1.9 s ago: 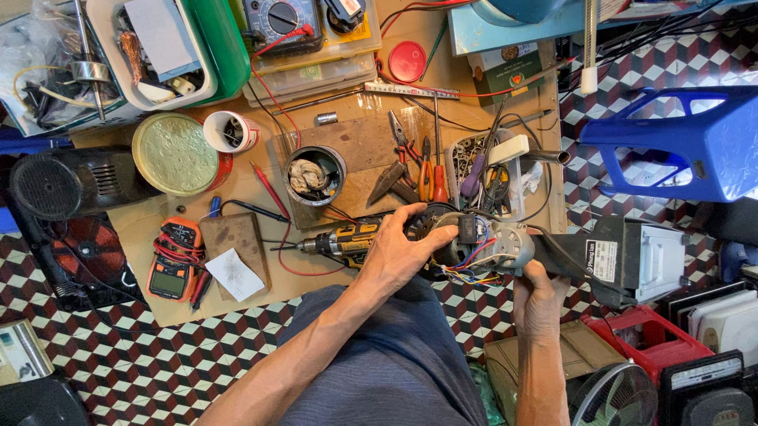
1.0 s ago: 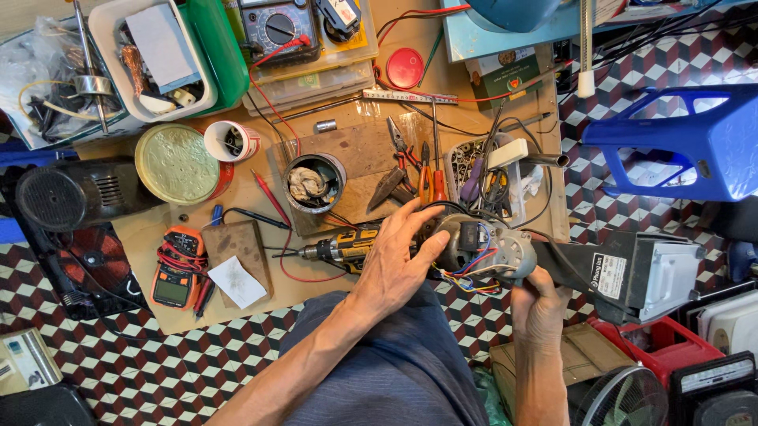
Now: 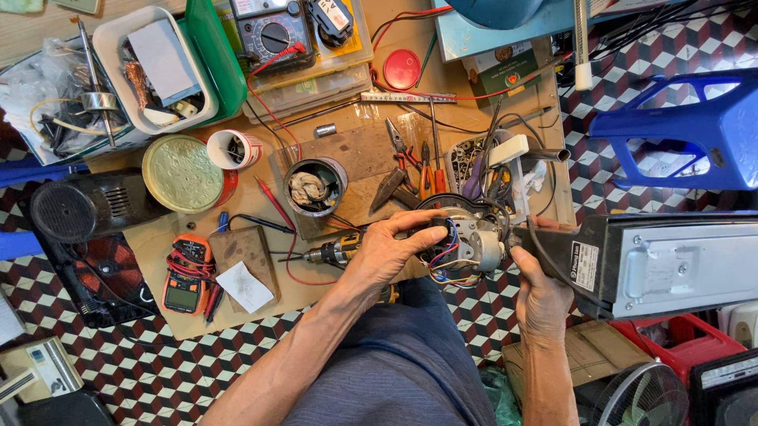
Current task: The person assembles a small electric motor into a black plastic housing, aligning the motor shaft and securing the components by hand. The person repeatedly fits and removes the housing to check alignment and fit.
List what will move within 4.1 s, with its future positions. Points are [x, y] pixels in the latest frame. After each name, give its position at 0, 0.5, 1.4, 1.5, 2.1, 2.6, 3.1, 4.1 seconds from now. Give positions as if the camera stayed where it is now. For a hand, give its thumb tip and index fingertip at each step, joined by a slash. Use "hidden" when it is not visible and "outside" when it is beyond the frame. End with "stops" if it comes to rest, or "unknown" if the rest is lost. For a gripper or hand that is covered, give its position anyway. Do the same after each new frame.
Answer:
left hand: [439, 236]/[443, 217] [435, 250]/[442, 235] [438, 248]/[437, 239] [439, 248]/[438, 238] [437, 244]/[434, 229] [437, 241]/[434, 229] [382, 202]/[388, 193] [401, 232]/[412, 214]
right hand: [516, 253]/[548, 223] [517, 259]/[551, 225] [517, 256]/[545, 226] [516, 255]/[545, 226] [512, 253]/[542, 226] [511, 250]/[537, 225] [523, 259]/[555, 229] [546, 252]/[555, 240]

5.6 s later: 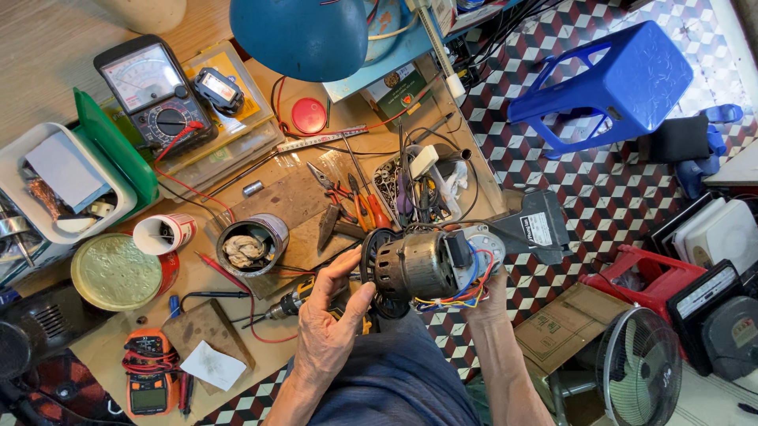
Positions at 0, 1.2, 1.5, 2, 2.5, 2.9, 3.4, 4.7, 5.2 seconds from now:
fan motor assembly on black stand: [462, 254] [474, 241] [475, 237] [473, 242] [468, 231] [456, 218] [458, 216] [445, 217] [434, 221]
left hand: [369, 289]/[360, 257] [384, 261]/[357, 228] [390, 283]/[354, 231] [400, 300]/[351, 227] [353, 248]/[347, 237] [336, 225]/[347, 263] [336, 227]/[350, 239] [346, 253]/[345, 235] [330, 256]/[336, 239]
right hand: [491, 250]/[468, 240] [472, 253]/[490, 205] [468, 254]/[494, 199] [471, 268]/[500, 205] [458, 237]/[471, 213] [457, 224]/[487, 200] [453, 229]/[487, 207] [466, 226]/[464, 224] [457, 228]/[466, 223]

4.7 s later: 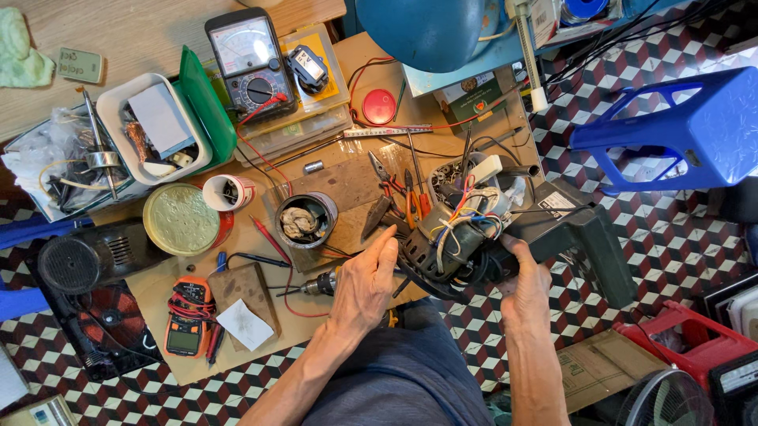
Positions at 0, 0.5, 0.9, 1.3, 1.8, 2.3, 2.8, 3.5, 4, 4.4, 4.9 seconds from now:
fan motor assembly on black stand: [491, 227] [478, 230] [477, 235] [503, 255] [553, 285] [551, 278] [555, 267] [563, 281] [560, 297] [565, 309] [562, 305]
left hand: [391, 240]/[391, 224] [371, 241]/[378, 228] [361, 228]/[376, 213] [396, 258]/[414, 217] [515, 274]/[520, 247] [523, 245]/[527, 231] [498, 212]/[510, 186] [517, 223]/[529, 183] [520, 251]/[537, 225] [519, 259]/[539, 235] [541, 256]/[553, 229]
right hand: [508, 241]/[505, 239] [498, 241]/[508, 239] [494, 240]/[494, 241] [532, 258]/[513, 250] [554, 278]/[530, 271] [558, 285]/[527, 279] [551, 286]/[518, 277] [557, 296]/[520, 288] [541, 315]/[499, 312] [554, 301]/[495, 300] [556, 306]/[481, 305]

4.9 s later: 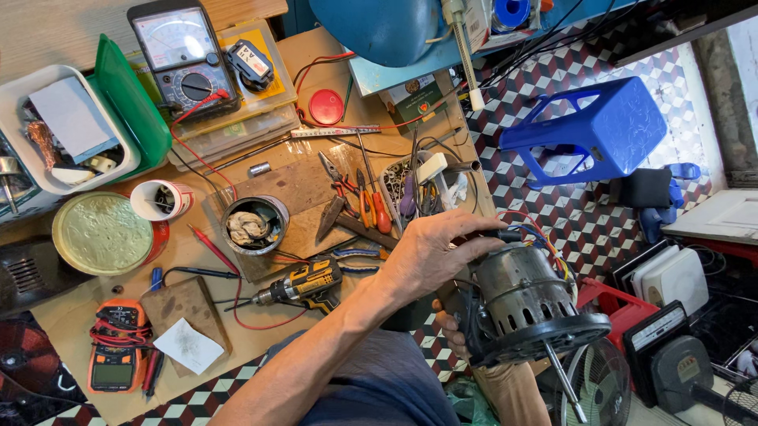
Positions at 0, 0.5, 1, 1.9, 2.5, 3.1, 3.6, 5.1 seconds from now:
fan motor assembly on black stand: [515, 293] [516, 291] [514, 291] [494, 285] [480, 297] [477, 287] [457, 268] [439, 270]
left hand: [497, 250]/[506, 224] [491, 242]/[499, 220] [483, 224]/[505, 216] [467, 225]/[475, 217] [459, 214]/[466, 229] [451, 235]/[461, 212] [439, 201]/[454, 201] [383, 215]/[391, 204]
right hand: [506, 295]/[440, 304] [502, 299]/[440, 304] [488, 283]/[438, 306] [508, 304]/[439, 293] [502, 290]/[445, 290] [486, 283]/[452, 285] [463, 286]/[445, 286] [457, 265]/[458, 253]

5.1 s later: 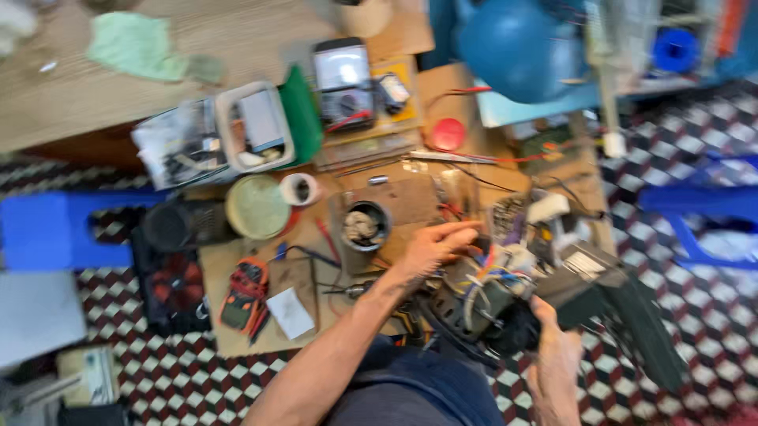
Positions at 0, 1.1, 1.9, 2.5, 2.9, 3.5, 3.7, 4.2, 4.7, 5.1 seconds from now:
fan motor assembly on black stand: [515, 302] [472, 258] [471, 250] [493, 257] [492, 264] [499, 284] [499, 285] [493, 284] [469, 287] [465, 287]
black vented plastic motor housing: [184, 224] [120, 261] [82, 294] [160, 299] [199, 297] [229, 282] [236, 295] [257, 299] [110, 297] [139, 253]
left hand: [467, 234]/[477, 227] [194, 235]/[110, 238] [87, 291]/[95, 286] [132, 315]/[151, 283] [162, 315]/[183, 286] [211, 323]/[232, 291] [219, 321]/[236, 295] [214, 336]/[238, 301] [90, 313]/[83, 322] [168, 250]/[129, 259]
right hand: [536, 301]/[540, 291] [475, 257]/[471, 260] [475, 251]/[469, 250] [499, 255]/[488, 249] [509, 265]/[496, 259] [517, 284]/[502, 278] [519, 286]/[504, 280] [513, 277]/[500, 273] [462, 250]/[451, 246] [478, 285]/[465, 274]

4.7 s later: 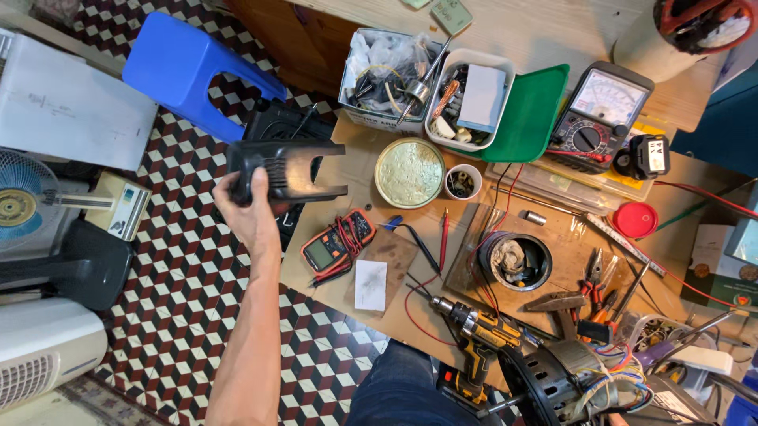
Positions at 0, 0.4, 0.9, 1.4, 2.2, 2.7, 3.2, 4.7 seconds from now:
fan motor assembly on black stand: [586, 385] [595, 388] outside outside outside outside outside outside
black vented plastic motor housing: [284, 172] [310, 142] [372, 152] stops
left hand: [259, 174]/[241, 175] [329, 155]/[298, 141] [408, 164]/[385, 142] outside/[756, 409] outside outside outside/[746, 413] [750, 410]/[749, 412]
right hand: [609, 349]/[586, 332] [621, 400]/[598, 373] outside outside outside outside outside outside

